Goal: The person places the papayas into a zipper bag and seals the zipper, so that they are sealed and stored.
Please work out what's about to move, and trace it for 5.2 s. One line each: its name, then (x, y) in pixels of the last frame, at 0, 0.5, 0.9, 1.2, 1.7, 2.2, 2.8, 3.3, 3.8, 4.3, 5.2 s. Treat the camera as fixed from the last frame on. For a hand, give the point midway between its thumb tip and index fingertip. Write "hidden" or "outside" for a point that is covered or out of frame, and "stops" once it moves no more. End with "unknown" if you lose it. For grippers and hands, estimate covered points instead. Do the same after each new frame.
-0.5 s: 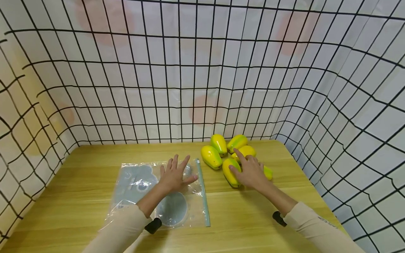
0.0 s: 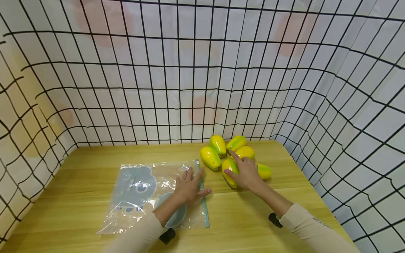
clear zipper bag with blue print: (157, 197) (157, 197) (157, 197) (157, 196) (158, 196) (158, 194) (156, 192) (155, 191) stops
left hand: (210, 178) (210, 182) (209, 180) (207, 178) (202, 178) (200, 177) (194, 173) stops
right hand: (230, 160) (228, 162) (229, 163) (229, 164) (230, 164) (231, 165) (230, 166) (229, 167) (228, 168) (227, 167) (226, 163)

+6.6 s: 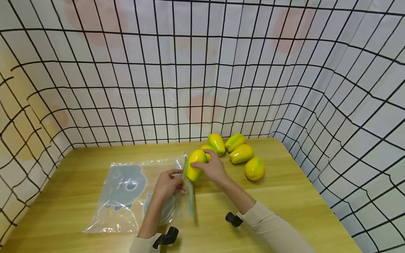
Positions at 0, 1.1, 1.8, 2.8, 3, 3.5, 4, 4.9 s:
yellow-green papaya: (196, 165) (194, 171) (193, 172) (189, 173) (188, 173) (184, 172) (183, 170) (172, 166)
left hand: (186, 176) (184, 172) (185, 171) (185, 169) stops
right hand: (200, 156) (201, 163) (200, 166) (196, 166) (195, 168) (189, 171) stops

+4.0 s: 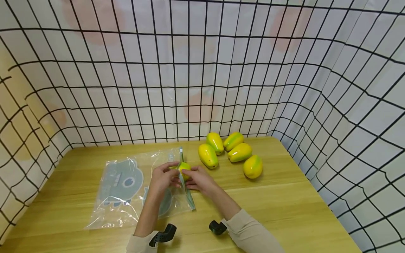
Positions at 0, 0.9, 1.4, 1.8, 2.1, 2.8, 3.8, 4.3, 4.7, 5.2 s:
yellow-green papaya: (182, 169) (170, 166) (164, 162) stops
right hand: (188, 170) (187, 173) (186, 173) (185, 173) (187, 172) (209, 148) (211, 154) stops

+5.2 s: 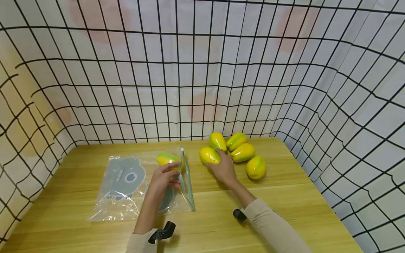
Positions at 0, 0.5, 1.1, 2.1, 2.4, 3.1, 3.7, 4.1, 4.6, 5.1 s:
yellow-green papaya: (210, 157) (207, 160) (201, 166) (194, 178) (192, 179) (186, 182) (183, 179) (181, 179) (179, 179) (177, 178)
right hand: (214, 156) (211, 159) (206, 163) (197, 175) (196, 177) (190, 178) (193, 178) (191, 178) stops

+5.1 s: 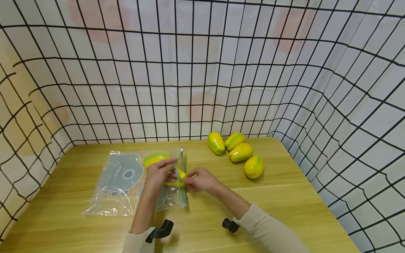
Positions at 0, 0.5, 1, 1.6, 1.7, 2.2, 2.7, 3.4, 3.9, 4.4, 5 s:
yellow-green papaya: (176, 177) (175, 177) (175, 176) (174, 176) (174, 175) (170, 173) (167, 172) (162, 168) stops
right hand: (187, 179) (186, 177) (186, 178) (186, 178) (186, 177) (183, 177) (184, 177) (198, 168) (212, 155) (221, 143) (220, 141)

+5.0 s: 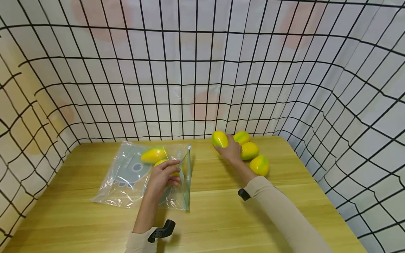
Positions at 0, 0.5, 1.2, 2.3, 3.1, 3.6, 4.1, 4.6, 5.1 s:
yellow-green papaya: (220, 141) (220, 141) (215, 141) (211, 145) (203, 155) (200, 159) (197, 169) (193, 181) (189, 185)
right hand: (225, 140) (223, 141) (220, 141) (216, 145) (209, 152) (207, 156) (203, 163) (197, 174) (195, 179)

